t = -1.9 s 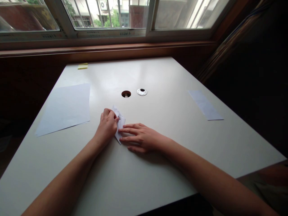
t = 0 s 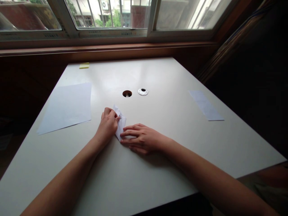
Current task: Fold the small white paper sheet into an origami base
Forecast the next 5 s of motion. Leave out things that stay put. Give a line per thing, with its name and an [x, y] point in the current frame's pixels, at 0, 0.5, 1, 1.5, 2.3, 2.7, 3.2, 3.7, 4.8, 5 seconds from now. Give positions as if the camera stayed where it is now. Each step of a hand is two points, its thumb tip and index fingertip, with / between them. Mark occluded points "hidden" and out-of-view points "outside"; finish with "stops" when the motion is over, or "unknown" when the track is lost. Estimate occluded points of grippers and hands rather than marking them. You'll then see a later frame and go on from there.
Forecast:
folded white origami paper: [120, 124] [121, 124] [124, 124] [131, 129] [139, 125] [140, 125] [139, 126] [139, 125] [135, 119] [135, 118]
left hand: [117, 117]/[117, 118] [121, 117]/[120, 112] [124, 122]/[123, 113] [130, 131]/[130, 126] [132, 139]/[144, 137] [133, 140]/[143, 136] [134, 140]/[143, 135] [133, 138]/[143, 135] [132, 133]/[141, 127] [132, 132]/[140, 126]
right hand: [132, 147]/[122, 144] [133, 150]/[122, 145] [135, 140]/[126, 138] [134, 132]/[135, 129] [142, 125]/[144, 124] [141, 123]/[143, 124] [141, 122]/[144, 122] [142, 121]/[143, 117] [142, 114]/[144, 114] [139, 119]/[140, 118]

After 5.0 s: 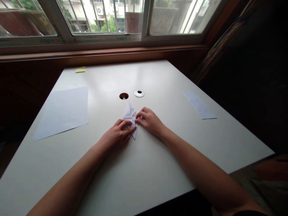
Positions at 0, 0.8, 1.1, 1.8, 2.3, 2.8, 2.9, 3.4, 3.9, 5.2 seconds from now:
folded white origami paper: [132, 120] [132, 120] [131, 120] [131, 119] [131, 119] [131, 125] [132, 125] [136, 128] stops
left hand: [129, 134]/[137, 128] [129, 134]/[137, 129] [129, 139]/[138, 137] [128, 142]/[137, 139] [129, 143]/[138, 139] [127, 131]/[132, 125] [128, 132]/[133, 124] [131, 141]/[137, 134] [133, 145]/[135, 137] [132, 142]/[136, 131]
right hand: [136, 120]/[137, 119] [137, 125]/[133, 124] [137, 124]/[133, 123] [137, 123]/[133, 120] [138, 123]/[132, 118] [137, 126]/[130, 123] [137, 126]/[131, 124] [139, 125]/[138, 123] [140, 130]/[140, 127] [137, 126]/[140, 128]

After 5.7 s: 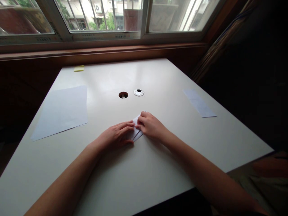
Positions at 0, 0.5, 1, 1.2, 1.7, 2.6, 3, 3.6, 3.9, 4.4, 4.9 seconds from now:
folded white origami paper: [137, 127] [137, 126] [136, 123] stops
left hand: [132, 142]/[135, 130] [131, 142]/[137, 134] [131, 137]/[136, 129] [131, 135]/[136, 127] [132, 135]/[135, 129] [132, 134]/[139, 128] [132, 135]/[138, 131] [130, 143]/[135, 146] [130, 146]/[133, 150] [127, 134]/[134, 135] [131, 137]/[138, 133]
right hand: [137, 125]/[140, 126] [137, 125]/[140, 126] [139, 120]/[142, 120] [135, 126]/[140, 123] [137, 123]/[141, 121] [139, 118]/[142, 118] [139, 117]/[142, 117] [138, 118]/[142, 117] [139, 117]/[142, 117] stops

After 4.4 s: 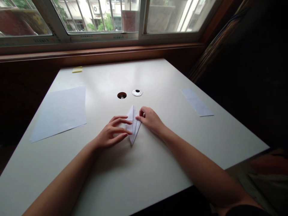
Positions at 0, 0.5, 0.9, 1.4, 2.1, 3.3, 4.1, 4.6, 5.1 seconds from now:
folded white origami paper: [133, 124] [133, 122] [133, 122] [134, 121] [129, 118] [127, 119] stops
left hand: [126, 134]/[133, 134] [130, 137]/[137, 133] [130, 138]/[137, 134] [130, 138]/[138, 134] [128, 133]/[135, 128] [124, 129]/[130, 122] [124, 128]/[129, 122] [124, 128]/[129, 122] [126, 128]/[127, 119]
right hand: [137, 117]/[141, 117] [138, 116]/[141, 115] [139, 115]/[141, 115] [141, 112]/[143, 112] [137, 117]/[133, 116] [135, 126]/[135, 121] [134, 128]/[137, 123] [135, 137]/[136, 124] [135, 131]/[133, 124]

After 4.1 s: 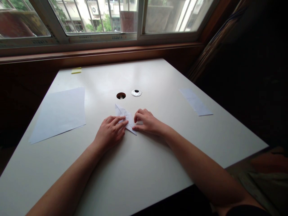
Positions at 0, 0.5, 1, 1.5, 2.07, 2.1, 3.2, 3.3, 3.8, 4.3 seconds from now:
left hand: [124, 128]/[129, 122] [124, 128]/[129, 122] [125, 128]/[127, 119] [125, 128]/[125, 119] [124, 127]/[125, 125] [124, 127]/[125, 125] [125, 129]/[126, 129] [125, 130]/[128, 128] [124, 126]/[122, 129] [124, 125]/[124, 126]
right hand: [133, 128]/[136, 123] [135, 137]/[135, 124] [134, 132]/[132, 124] [135, 128]/[131, 123] stops

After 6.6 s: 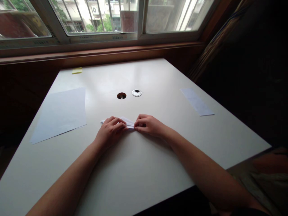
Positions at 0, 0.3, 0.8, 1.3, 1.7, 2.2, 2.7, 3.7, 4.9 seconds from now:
folded white origami paper: [128, 123] [128, 124] [128, 124] [128, 124] [128, 125] [127, 122] [129, 120] [134, 128] [130, 128]
left hand: [126, 129]/[126, 129] [125, 127]/[125, 129] [127, 127]/[126, 128] [126, 126]/[125, 127] [125, 125]/[124, 127] [124, 124]/[124, 125] [125, 125]/[123, 123] [127, 127]/[128, 124] [125, 129]/[127, 129]
right hand: [137, 129]/[135, 129] [138, 128]/[135, 126] [135, 129]/[135, 128] [137, 127]/[135, 128] [137, 126]/[136, 126] [134, 133]/[133, 132] [132, 132]/[129, 132] [136, 122]/[135, 123] [136, 132]/[133, 128]

